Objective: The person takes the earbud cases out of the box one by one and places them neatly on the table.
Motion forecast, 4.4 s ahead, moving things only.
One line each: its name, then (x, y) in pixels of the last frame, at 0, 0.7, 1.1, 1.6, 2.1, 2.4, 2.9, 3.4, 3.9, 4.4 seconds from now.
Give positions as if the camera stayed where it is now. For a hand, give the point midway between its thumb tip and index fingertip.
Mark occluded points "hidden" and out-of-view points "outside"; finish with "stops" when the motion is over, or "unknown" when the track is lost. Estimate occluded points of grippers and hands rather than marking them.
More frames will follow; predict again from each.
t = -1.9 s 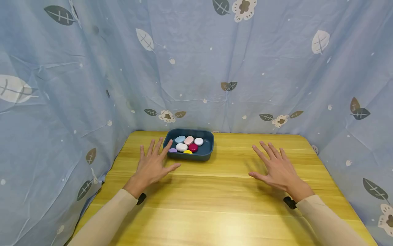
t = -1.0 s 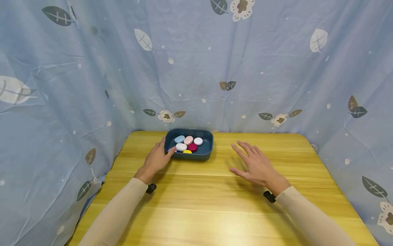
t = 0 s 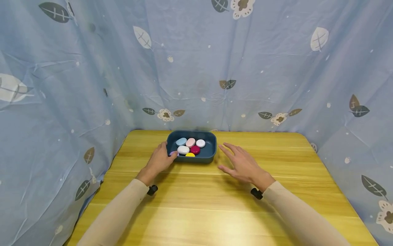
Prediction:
dark blue plastic box: (192, 147) (196, 153) (199, 157) (204, 162) (211, 164) stops
white oblong earbud case: (184, 150) (187, 156) (190, 160) (194, 165) (201, 168) stops
light blue earbud case: (181, 141) (185, 147) (187, 151) (191, 156) (197, 158) stops
pale pink earbud case: (191, 142) (195, 148) (197, 151) (202, 156) (207, 158) stops
yellow earbud case: (190, 155) (195, 162) (198, 166) (203, 172) (209, 175) stops
left hand: (169, 148) (174, 155) (176, 159) (181, 166) (187, 168) (188, 166) stops
right hand: (217, 157) (216, 160) (220, 163) (227, 168) (234, 171) (234, 170) (233, 166) (223, 161) (211, 160) (201, 166)

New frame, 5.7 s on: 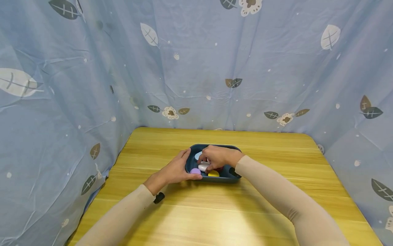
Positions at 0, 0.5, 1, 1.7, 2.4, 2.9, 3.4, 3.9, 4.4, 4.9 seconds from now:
white oblong earbud case: (204, 167) (204, 167) (206, 160) (225, 152) (245, 150) (253, 156) (254, 160) stops
right hand: (199, 169) (200, 169) (201, 162) (220, 155) (242, 151) (249, 156) (250, 161) (249, 159) (240, 150) (222, 152)

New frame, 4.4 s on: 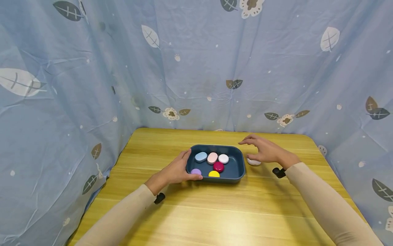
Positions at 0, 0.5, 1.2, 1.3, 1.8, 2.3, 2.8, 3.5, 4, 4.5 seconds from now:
light blue earbud case: (201, 156) (201, 156) (201, 156) (201, 156) (200, 158) (201, 161) (202, 157) (222, 149) (245, 148) (263, 152)
right hand: (241, 151) (222, 153) (201, 158) (199, 159) (197, 162) (196, 163) (197, 160) (218, 151) (242, 150) (259, 154)

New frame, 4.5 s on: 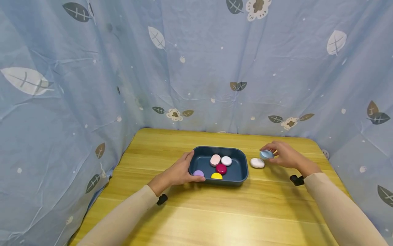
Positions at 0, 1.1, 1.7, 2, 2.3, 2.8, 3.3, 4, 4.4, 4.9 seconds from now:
light blue earbud case: (266, 155) (276, 163) stops
right hand: (263, 156) (271, 165) (268, 161) (263, 155) (254, 153) (234, 154) (218, 158) (210, 165) (208, 165) (207, 167)

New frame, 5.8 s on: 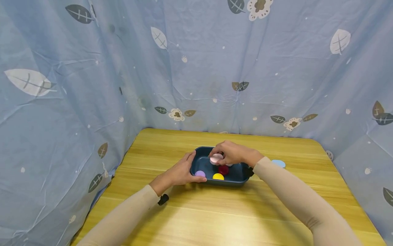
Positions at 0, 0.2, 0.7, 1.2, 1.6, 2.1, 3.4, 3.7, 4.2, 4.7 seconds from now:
pale pink earbud case: (216, 159) (221, 156) (238, 152) (262, 152) (281, 157) (294, 160) (296, 165) stops
right hand: (211, 161) (216, 159) (234, 154) (257, 155) (276, 157) (289, 161) (286, 161) (276, 156) (251, 154) (225, 160)

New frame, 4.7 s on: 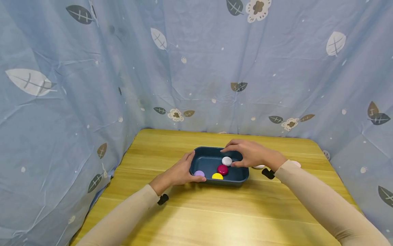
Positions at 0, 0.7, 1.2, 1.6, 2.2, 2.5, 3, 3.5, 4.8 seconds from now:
yellow earbud case: (217, 176) (217, 176) (218, 176) (218, 176) (217, 176) (217, 174) (220, 166) (233, 161) (263, 174)
right hand: (224, 160) (216, 176) (214, 181) (214, 181) (214, 181) (214, 178) (217, 168) (230, 164) (260, 176)

